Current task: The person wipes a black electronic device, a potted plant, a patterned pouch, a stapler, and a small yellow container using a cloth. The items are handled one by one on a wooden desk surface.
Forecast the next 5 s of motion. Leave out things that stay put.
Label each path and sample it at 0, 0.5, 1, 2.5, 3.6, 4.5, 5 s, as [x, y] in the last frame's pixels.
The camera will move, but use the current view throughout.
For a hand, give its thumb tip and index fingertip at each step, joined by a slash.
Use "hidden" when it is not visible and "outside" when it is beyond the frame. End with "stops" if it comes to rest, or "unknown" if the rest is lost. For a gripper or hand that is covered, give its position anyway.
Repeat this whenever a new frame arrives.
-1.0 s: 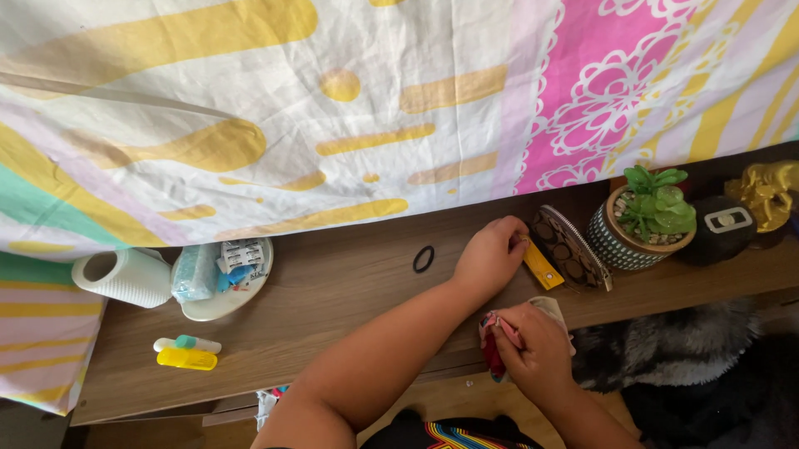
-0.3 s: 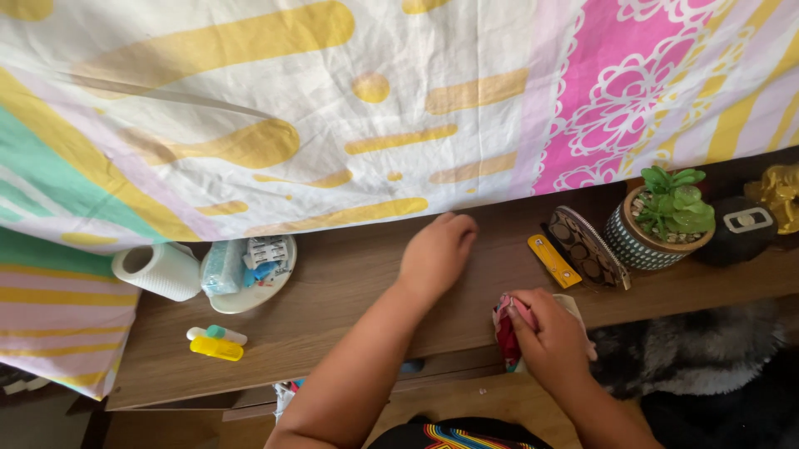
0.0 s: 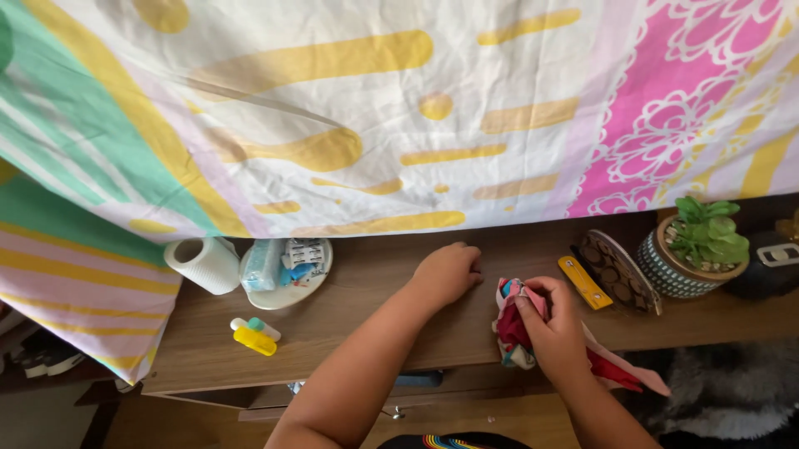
red and pink patterned cloth: [516, 327] [492, 315] [496, 311] [527, 350] [337, 324] [430, 304] [503, 310]
black hair tie: [474, 256] [476, 251] [510, 265] hidden hidden hidden hidden
small yellow tube container: [255, 340] [255, 340] [255, 340] [255, 340] [255, 340] [379, 300] [488, 259]
left hand: [477, 279]/[472, 269] [476, 238]/[471, 237] [496, 282]/[494, 277] [564, 265]/[552, 262] [281, 345]/[233, 345] [384, 313]/[375, 289] [490, 277]/[489, 258]
right hand: [523, 303]/[530, 286] [500, 292]/[507, 278] [511, 284]/[517, 269] [539, 346]/[548, 328] [336, 325]/[332, 296] [427, 296]/[425, 260] [486, 299]/[500, 267]

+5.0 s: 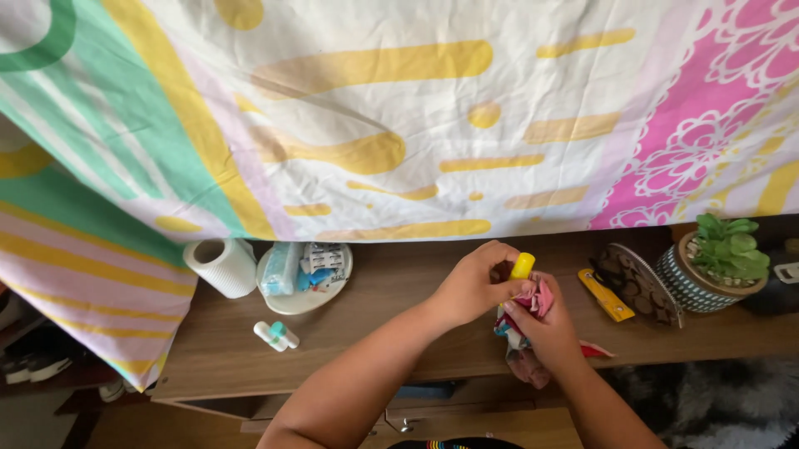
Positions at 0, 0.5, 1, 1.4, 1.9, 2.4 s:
red and pink patterned cloth: [527, 322] [503, 314] [512, 316] [521, 324] [527, 333] [517, 342]
small yellow tube container: [521, 269] [490, 251] [510, 268] [511, 278] [521, 284] [509, 269]
left hand: [523, 288]/[521, 269] [489, 257]/[496, 244] [510, 283]/[514, 269] [511, 289]/[520, 273] [515, 288]/[531, 277] [501, 265]/[518, 264]
right hand: [510, 310]/[523, 278] [507, 312]/[498, 277] [507, 307]/[523, 271] [528, 293]/[518, 276] [541, 292]/[522, 278] [519, 314]/[512, 300]

